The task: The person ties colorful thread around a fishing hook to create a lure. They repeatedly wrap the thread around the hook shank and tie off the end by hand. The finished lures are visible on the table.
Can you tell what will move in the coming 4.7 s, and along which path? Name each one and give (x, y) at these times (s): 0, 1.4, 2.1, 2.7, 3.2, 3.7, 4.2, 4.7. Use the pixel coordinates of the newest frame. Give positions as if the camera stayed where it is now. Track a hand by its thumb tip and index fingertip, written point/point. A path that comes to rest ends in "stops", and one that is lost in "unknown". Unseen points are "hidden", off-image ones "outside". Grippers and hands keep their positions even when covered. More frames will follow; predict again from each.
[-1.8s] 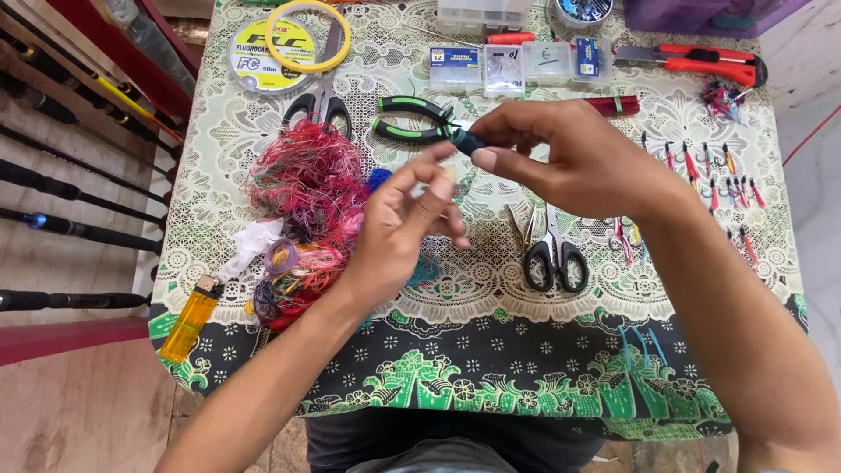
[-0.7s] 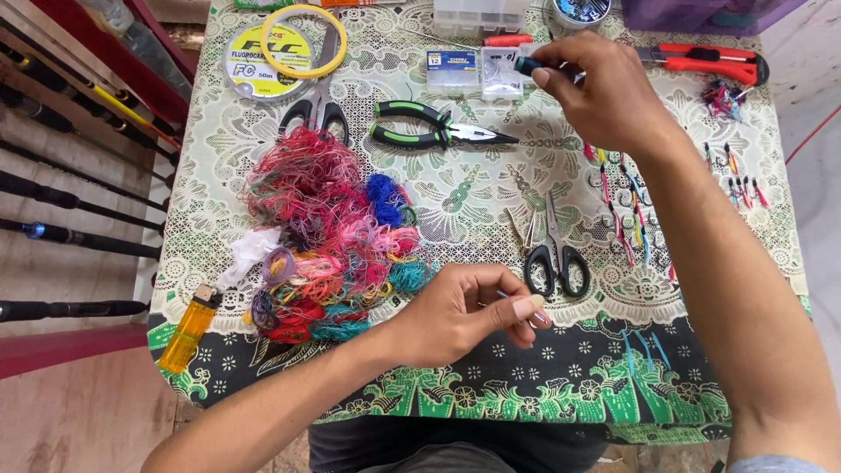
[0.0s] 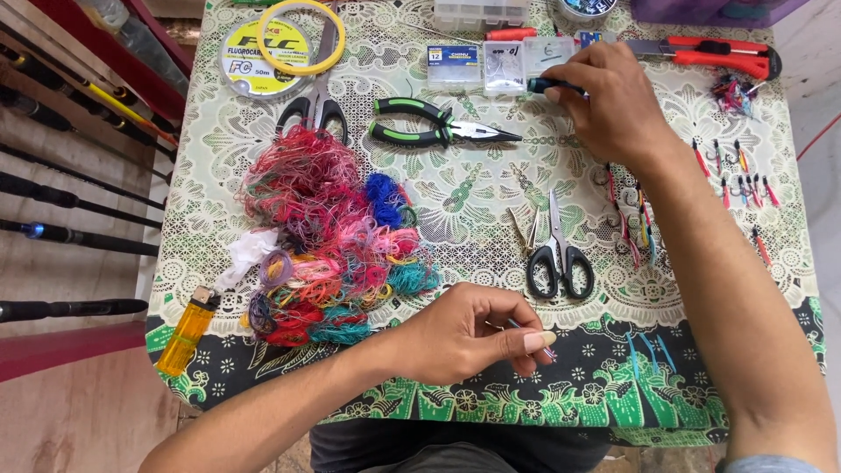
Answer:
fishing hook with pink and blue thread: (547, 346) (514, 294) (492, 259) (468, 226) (429, 211) (456, 234) (533, 278) (507, 254)
left hand: (544, 342)/(541, 352) (506, 288)/(516, 293) (481, 256)/(492, 262) (461, 222)/(468, 231) (434, 207)/(429, 218) (459, 232)/(458, 244) (522, 271)/(524, 283) (496, 251)/(506, 256)
right hand: (553, 91)/(551, 70) (542, 253)/(509, 219) (546, 232)/(543, 223) (585, 204)/(578, 203) (568, 212)/(569, 199) (562, 217)/(565, 204) (545, 231)/(543, 219) (551, 226)/(549, 218)

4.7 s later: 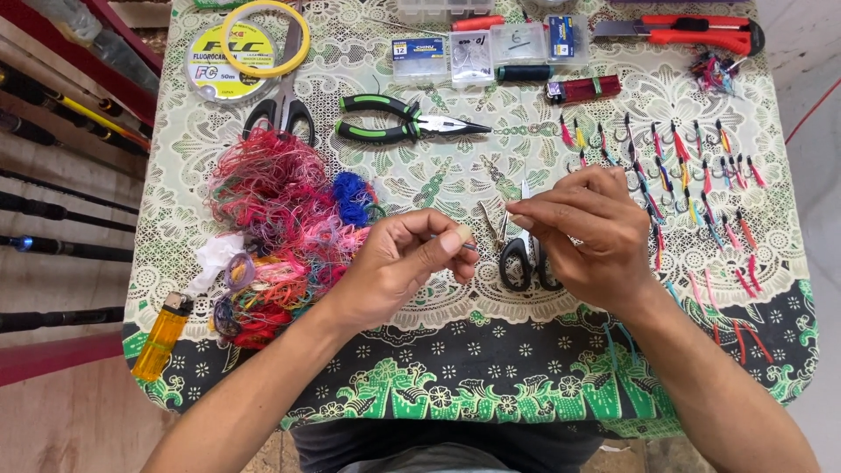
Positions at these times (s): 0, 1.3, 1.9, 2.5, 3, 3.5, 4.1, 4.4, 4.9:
fishing hook with pink and blue thread: (469, 246) (467, 243) (461, 237) (459, 234) (461, 235) (459, 232) (460, 238) (495, 255) (474, 251)
left hand: (457, 243)/(469, 248) (458, 237)/(467, 245) (450, 228)/(459, 237) (447, 225)/(457, 234) (451, 228)/(461, 237) (452, 227)/(459, 233) (456, 232)/(459, 235) (487, 252)/(493, 259) (465, 246)/(473, 259)
right hand: (519, 216)/(514, 208) (517, 209)/(505, 215) (529, 211)/(503, 204) (524, 227)/(503, 226) (509, 225)/(499, 225) (515, 214)/(488, 199) (519, 213)/(511, 211) (507, 224)/(499, 224) (518, 205)/(512, 209)

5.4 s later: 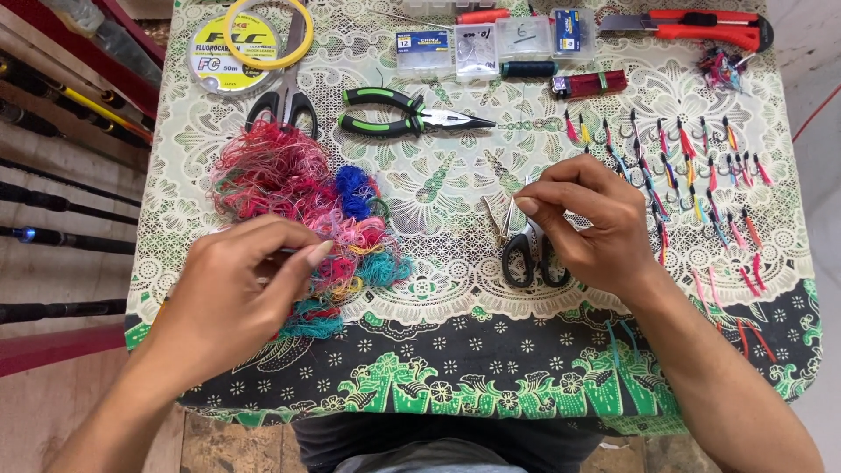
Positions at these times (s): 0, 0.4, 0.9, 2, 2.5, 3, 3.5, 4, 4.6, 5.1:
fishing hook with pink and blue thread: (323, 251) (295, 258) (387, 241) (445, 235) (459, 256) (461, 260) (458, 245) (454, 237) (456, 245) (458, 243)
left hand: (322, 255)/(327, 259) (290, 257)/(296, 278) (385, 237)/(383, 263) (436, 229)/(447, 237) (448, 247)/(459, 259) (448, 251)/(459, 263) (449, 248)/(456, 257) (440, 237)/(448, 245) (445, 244)/(450, 247) (445, 247)/(449, 245)
right hand: (522, 204)/(522, 193) (522, 203)/(521, 194) (519, 211)/(518, 207) (538, 184)/(534, 177) (552, 196)/(540, 151) (500, 228)/(447, 190) (470, 248)/(459, 244) (497, 233)/(491, 226) (517, 234)/(514, 231) (514, 240)/(512, 236)

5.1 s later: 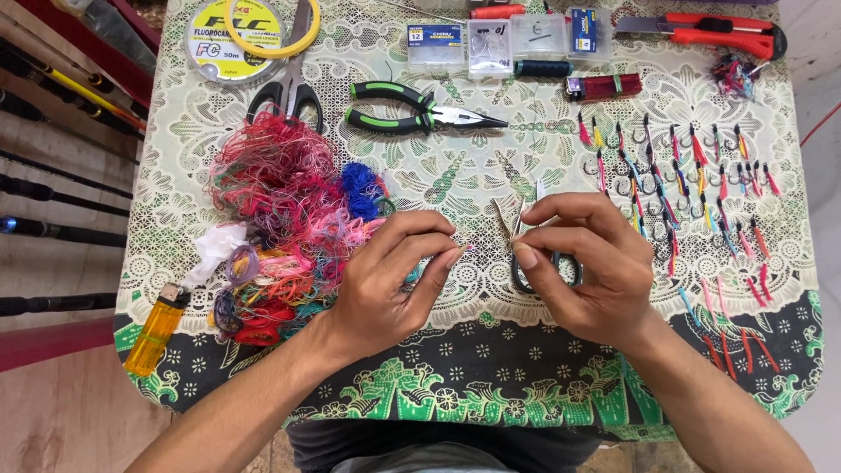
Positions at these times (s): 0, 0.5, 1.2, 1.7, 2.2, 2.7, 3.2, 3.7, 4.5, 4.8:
right hand: (525, 244)/(522, 241) (524, 242)/(520, 242) (516, 251)/(512, 252) (512, 250)/(505, 252) (502, 254)/(495, 247) (501, 253)/(491, 248) (498, 259)/(495, 258) (497, 261)/(496, 261) (495, 258)/(486, 255) (480, 281)/(474, 243)

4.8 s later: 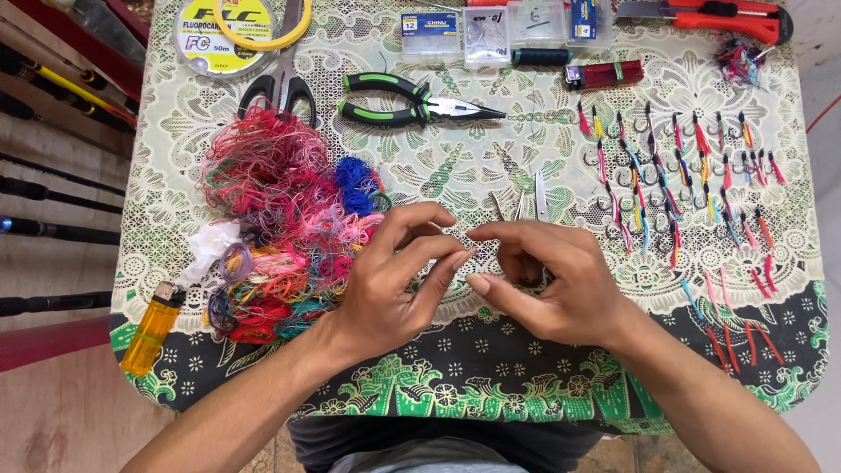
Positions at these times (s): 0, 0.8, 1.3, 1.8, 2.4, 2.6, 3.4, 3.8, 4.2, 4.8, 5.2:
fishing hook with pink and blue thread: (470, 251) (470, 249) (467, 244) (457, 228) (463, 233) (469, 243) (475, 253) (467, 242) (467, 239) (472, 260) (474, 253)
left hand: (456, 248)/(462, 250) (455, 243)/(456, 246) (454, 237)/(463, 247) (439, 228)/(449, 232) (451, 238)/(456, 245) (454, 243)/(466, 250) (460, 247)/(471, 253) (452, 242)/(464, 240) (452, 242)/(470, 240) (448, 253)/(472, 261) (453, 250)/(469, 253)
right hand: (476, 274)/(471, 236) (468, 262)/(466, 255) (471, 256)/(466, 243) (478, 253)/(469, 234) (491, 242)/(483, 238) (492, 233)/(484, 232) (486, 247)/(475, 240) (474, 255)/(468, 255) (482, 258)/(475, 257) (495, 245)/(487, 243) (489, 252)/(480, 244)

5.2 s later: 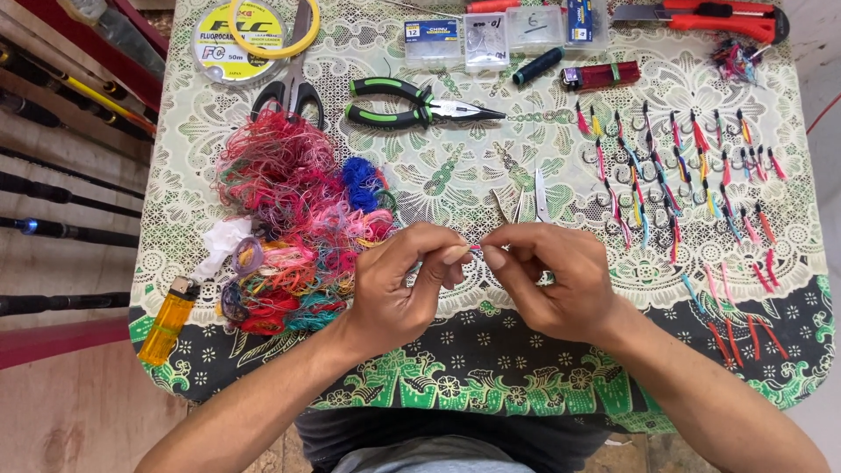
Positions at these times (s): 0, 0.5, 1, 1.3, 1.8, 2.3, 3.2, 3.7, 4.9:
right hand: (489, 248)/(481, 240) (475, 259)/(471, 256) (496, 240)/(489, 240) (486, 244)/(482, 240) (473, 249)/(469, 250) (492, 247)/(482, 246) (484, 246)/(475, 243) (473, 257)/(469, 258) (492, 248)/(477, 233)

